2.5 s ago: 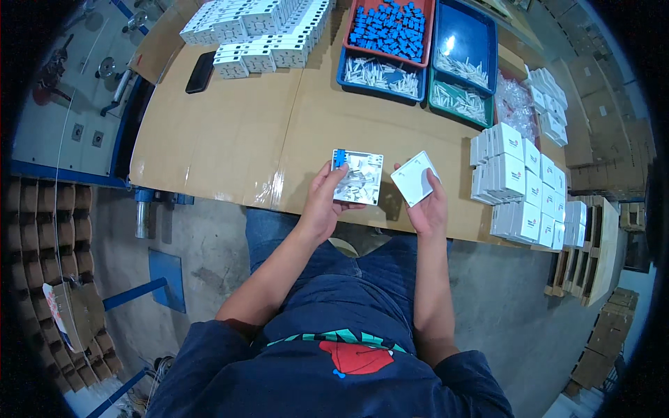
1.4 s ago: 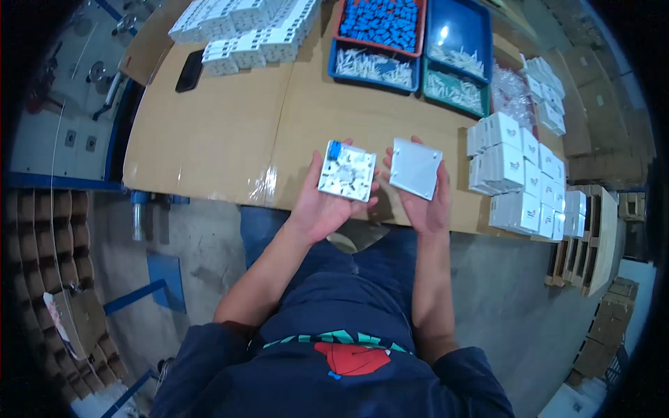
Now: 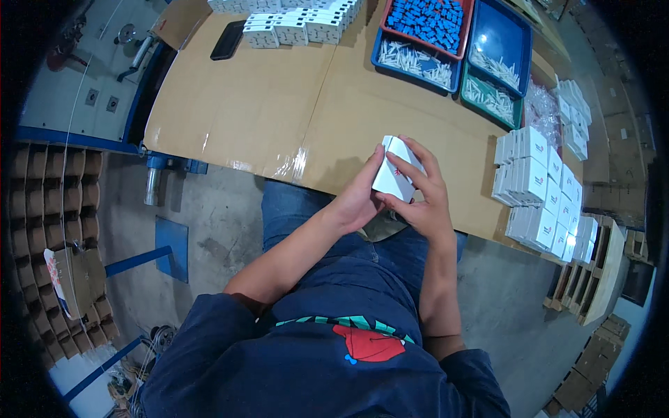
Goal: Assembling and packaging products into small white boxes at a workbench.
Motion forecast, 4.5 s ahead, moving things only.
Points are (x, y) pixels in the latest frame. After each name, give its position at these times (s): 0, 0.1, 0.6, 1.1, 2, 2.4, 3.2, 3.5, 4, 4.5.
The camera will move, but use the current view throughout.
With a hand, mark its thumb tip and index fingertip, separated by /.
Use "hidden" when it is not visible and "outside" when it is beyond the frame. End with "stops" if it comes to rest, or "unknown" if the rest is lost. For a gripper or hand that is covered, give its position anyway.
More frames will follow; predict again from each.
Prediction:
white square lid with logo: (400, 171) (398, 170) (399, 172) (397, 170) (395, 171) (394, 170) (388, 162) stops
left hand: (375, 147)/(405, 153) (375, 146)/(405, 153) (374, 145)/(407, 155) (374, 144)/(405, 152) (372, 146)/(404, 156) (374, 147)/(403, 155) (360, 135)/(404, 144) (358, 137)/(401, 144) (357, 131)/(403, 138) (355, 132)/(404, 144)
right hand: (381, 198)/(389, 156) (381, 197)/(392, 151) (383, 199)/(399, 149) (381, 198)/(397, 147) (380, 200)/(395, 149) (380, 199)/(395, 147) (390, 195)/(414, 141) stops

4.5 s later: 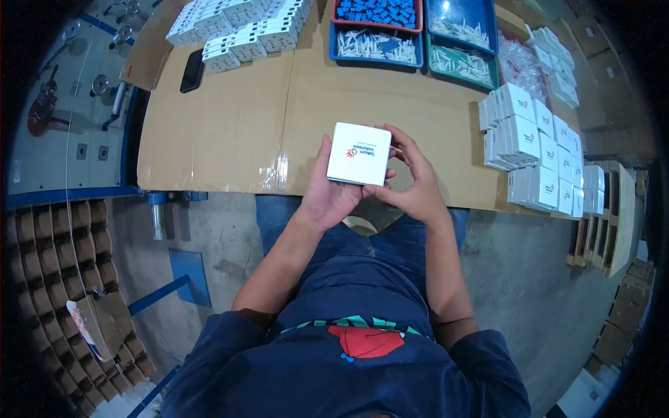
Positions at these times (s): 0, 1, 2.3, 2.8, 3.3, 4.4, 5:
white square lid with logo: (360, 155) (362, 155) (358, 146) (353, 143) (351, 143) (370, 153) (384, 152)
left hand: (321, 133)/(375, 133) (326, 134)/(375, 132) (341, 147)/(366, 139) (337, 146)/(362, 132) (348, 143)/(367, 131) (360, 154)/(373, 148) (338, 138)/(372, 128)
right hand: (371, 189)/(387, 128) (375, 192)/(389, 127) (374, 182)/(392, 122) (372, 169)/(366, 168) (371, 169)/(367, 168) (368, 184)/(390, 119) (376, 183)/(397, 123)

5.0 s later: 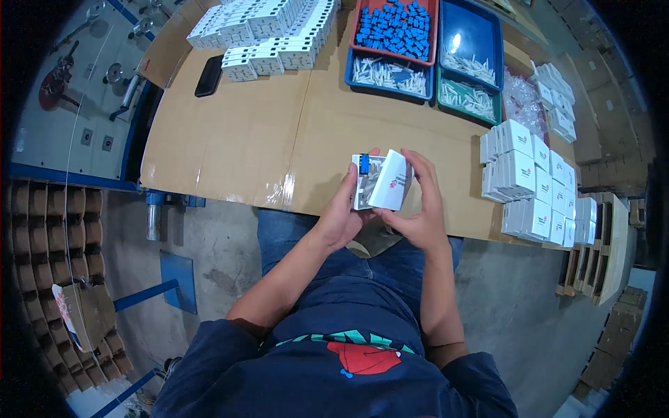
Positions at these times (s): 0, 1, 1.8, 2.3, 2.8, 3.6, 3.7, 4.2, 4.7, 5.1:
white plastic box base with blue connector: (370, 182) (370, 184) (370, 185) (366, 187) (366, 186) (353, 169) (352, 171) (353, 171) (373, 190) (381, 180)
white square lid with logo: (391, 181) (381, 188) (376, 189) (374, 191) (375, 188) (355, 174) (353, 176) (355, 178) (374, 201) (379, 189)
left hand: (349, 163)/(380, 156) (352, 163)/(386, 171) (356, 165)/(388, 174) (352, 167)/(386, 175) (354, 167)/(382, 171) (353, 173)/(359, 141) (353, 177)/(361, 145) (357, 184)/(366, 155) (372, 214)/(382, 177) (374, 196)/(368, 153)
right hand: (381, 209)/(406, 154) (373, 216)/(389, 162) (370, 217)/(385, 162) (369, 218)/(382, 163) (372, 216)/(380, 162) (366, 205)/(366, 198) (363, 202)/(361, 198) (366, 201)/(370, 201) (390, 201)/(394, 173) (392, 199)/(397, 174)

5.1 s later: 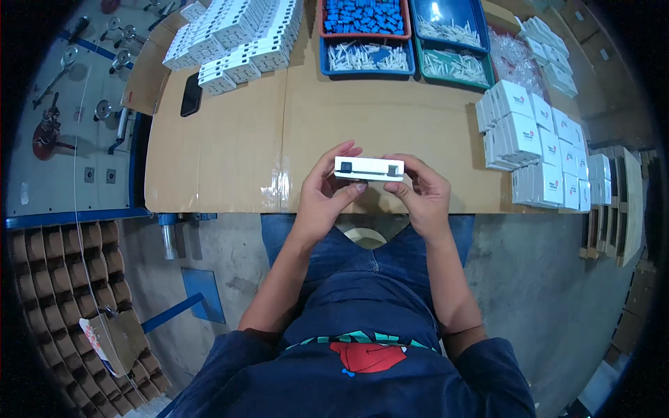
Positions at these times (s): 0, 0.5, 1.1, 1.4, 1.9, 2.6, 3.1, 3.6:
left hand: (364, 185)/(352, 142) (356, 169)/(340, 137) (364, 184)/(350, 155) (363, 187)/(354, 162) (367, 190)/(358, 164) (370, 194)/(362, 168) (369, 196)/(363, 171) (358, 171)/(360, 154)

